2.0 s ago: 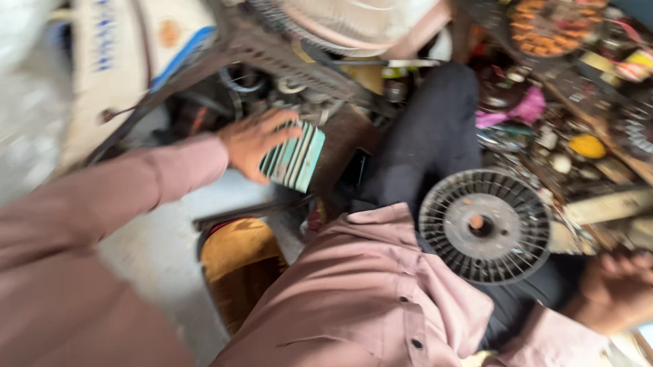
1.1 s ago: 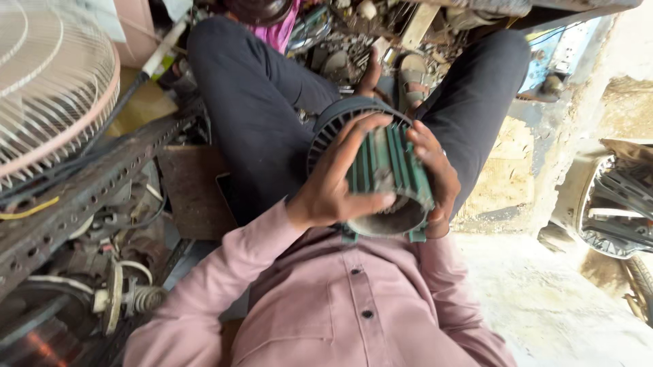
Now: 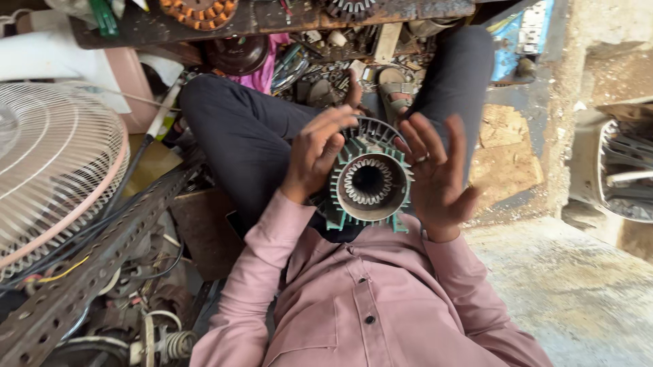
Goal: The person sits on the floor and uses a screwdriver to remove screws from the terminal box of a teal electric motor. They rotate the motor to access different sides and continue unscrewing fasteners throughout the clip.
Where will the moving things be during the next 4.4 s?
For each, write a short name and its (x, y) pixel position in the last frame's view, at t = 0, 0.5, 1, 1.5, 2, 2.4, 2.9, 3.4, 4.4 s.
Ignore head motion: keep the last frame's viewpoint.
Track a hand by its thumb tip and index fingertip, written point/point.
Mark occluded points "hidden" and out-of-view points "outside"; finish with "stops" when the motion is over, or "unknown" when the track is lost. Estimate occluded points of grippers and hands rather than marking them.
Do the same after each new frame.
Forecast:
teal finned motor housing: (369, 183) (370, 191) (371, 187) (369, 188) (370, 194) (371, 198) (369, 197) (363, 192) (363, 192)
blue-handled screwdriver: hidden hidden hidden hidden hidden (506, 212) (478, 215) (497, 192) (496, 189)
left hand: (338, 134)/(355, 120) (336, 140)/(350, 130) (330, 135)/(341, 126) (329, 131)/(339, 123) (366, 187)/(370, 149) (351, 183)/(364, 160) (327, 192)/(340, 161) (259, 265)/(249, 256) (271, 270)/(266, 262)
right hand: (476, 180)/(450, 114) (404, 194)/(394, 142) (424, 158)/(402, 110) unknown

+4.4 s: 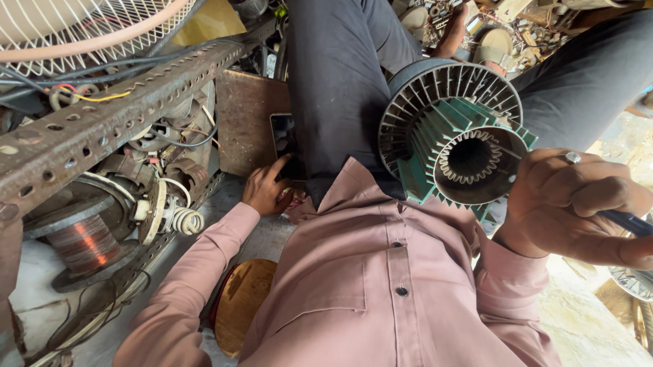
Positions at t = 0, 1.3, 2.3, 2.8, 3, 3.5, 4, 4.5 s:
blue-handled screwdriver: (622, 221) (624, 222) (624, 224) (620, 224) (619, 224) (617, 229) (600, 241) (614, 269)
left hand: (297, 190)/(295, 180) (299, 187)/(295, 182) (308, 142)/(268, 89) (307, 140)/(269, 89) (307, 141)/(271, 89) (296, 135)/(265, 89) (463, 99)/(464, 61) (465, 164)/(499, 134)
right hand: outside/(584, 208) outside/(584, 211) outside/(587, 212) outside/(582, 215) outside/(583, 214) outside/(580, 217) (645, 271)/(563, 232) outside/(563, 247)

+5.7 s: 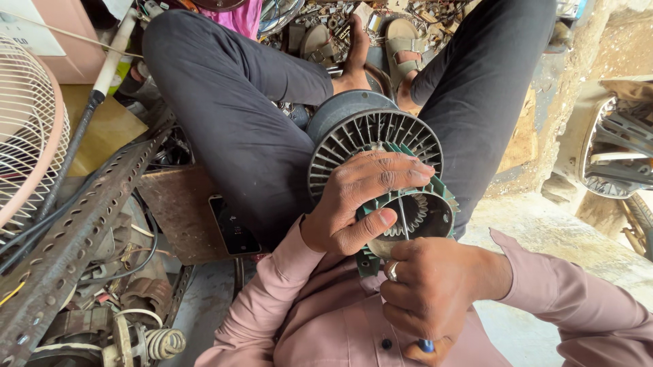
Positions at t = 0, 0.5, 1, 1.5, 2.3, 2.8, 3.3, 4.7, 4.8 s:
teal finned motor housing: (406, 209) (406, 209) (407, 210) (406, 215) (422, 251) (420, 218) (452, 219) (412, 220) (412, 219)
blue-handled screwdriver: (407, 232) (406, 233) (406, 234) (413, 229) (589, 269) (531, 188) (545, 262) (469, 302) (470, 306)
left hand: (393, 216)/(422, 178) (392, 219)/(421, 178) (393, 220)/(423, 180) (393, 215)/(422, 179) (407, 250)/(401, 193) (418, 242)/(451, 209) (414, 246)/(417, 206) (382, 245)/(395, 193) (381, 246)/(395, 193)
right hand: (405, 344)/(424, 306) (403, 339)/(420, 307) (407, 349)/(419, 308) (412, 342)/(429, 321) (614, 271)/(547, 263) (593, 183)/(550, 195) (532, 251)/(536, 228) (452, 305)/(472, 309) (454, 306)/(474, 312)

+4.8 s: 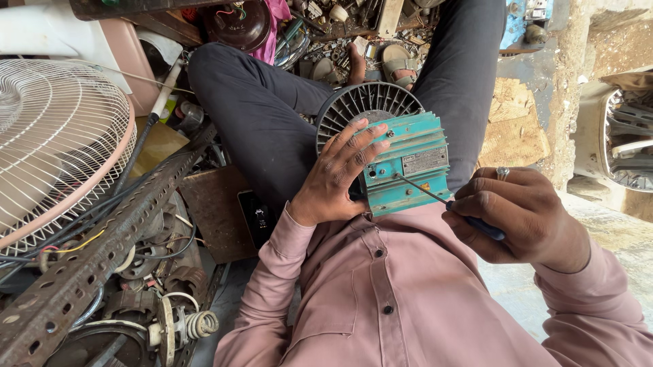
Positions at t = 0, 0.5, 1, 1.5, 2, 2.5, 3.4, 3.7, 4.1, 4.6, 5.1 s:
teal finned motor housing: (404, 164) (403, 163) (400, 157) (399, 160) (393, 160) (396, 167) (396, 155) (388, 161) (405, 143) (397, 156) (399, 156)
blue-handled screwdriver: (454, 209) (442, 210) hidden hidden hidden hidden hidden hidden hidden hidden (435, 198)
left hand: (387, 204)/(386, 141) (359, 203)/(391, 157) (411, 189)/(424, 146) (403, 182)/(408, 139) (409, 177)/(413, 131) (407, 178)/(404, 131) (404, 181)/(411, 133) (398, 168)/(404, 123) (397, 204)/(382, 128) (402, 204)/(376, 129) (400, 209)/(378, 130)
right hand: (442, 214)/(457, 211) (422, 240)/(451, 208) (431, 211)/(402, 189) (418, 235)/(429, 223) (433, 216)/(431, 201) (409, 182)/(439, 169) (423, 201)/(431, 193) (408, 169)/(421, 157) (392, 254)/(414, 245) (517, 192)/(475, 199) (518, 205)/(482, 215)

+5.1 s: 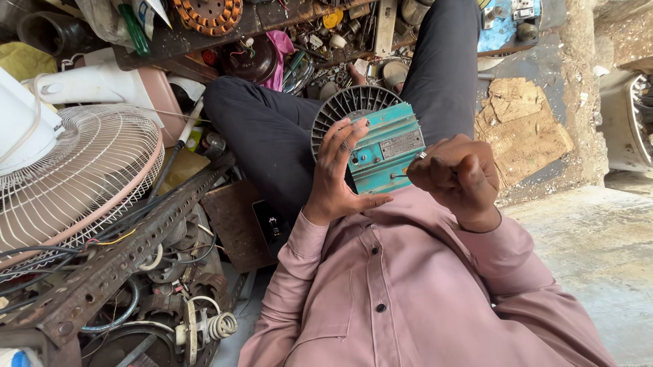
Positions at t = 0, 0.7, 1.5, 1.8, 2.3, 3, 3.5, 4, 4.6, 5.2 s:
teal finned motor housing: (386, 149) (383, 149) (380, 146) (379, 145) (375, 136) (370, 126) (370, 126) (362, 125) (365, 130) (368, 134)
left hand: (394, 200)/(362, 127) (393, 200)/(362, 127) (391, 193)/(361, 122) (391, 193)/(361, 119) (386, 192)/(353, 121) (358, 174)/(342, 143) (369, 172)/(366, 138) (368, 173)/(364, 168) (381, 174)/(373, 155) (379, 185)/(371, 176)
right hand: (476, 167)/(461, 190) (412, 176)/(426, 188) (402, 190)/(404, 180) (403, 180)/(407, 164) (388, 184)/(371, 169) (368, 187)/(363, 181) (376, 194)/(369, 182) (370, 186)/(372, 170) (386, 186)/(372, 169) (387, 211)/(386, 188)

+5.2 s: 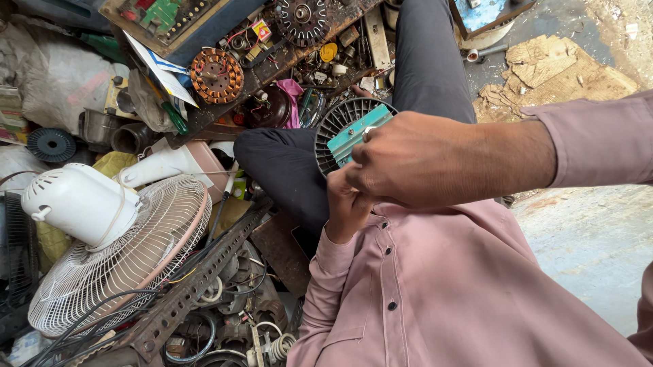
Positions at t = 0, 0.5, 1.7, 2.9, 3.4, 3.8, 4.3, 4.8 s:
teal finned motor housing: (360, 138) (361, 135) (362, 138) (378, 145) (384, 145) (384, 145) (378, 139) (372, 144)
blue-handled screwdriver: hidden hidden hidden hidden hidden (442, 112) (431, 102) (450, 119)
left hand: (383, 180)/(377, 174) (379, 183)/(356, 151) (407, 164)/(385, 126) (386, 168)/(380, 161) (399, 173)/(398, 165) (397, 169)/(402, 164) (397, 163)/(390, 155) (355, 169)/(358, 169)
right hand: (385, 200)/(379, 180) (395, 193)/(396, 185) (401, 184)/(394, 163) (413, 166)/(387, 142) (440, 174)/(407, 155) (456, 116)/(451, 108) (450, 96)/(447, 90) (473, 126)/(468, 120)

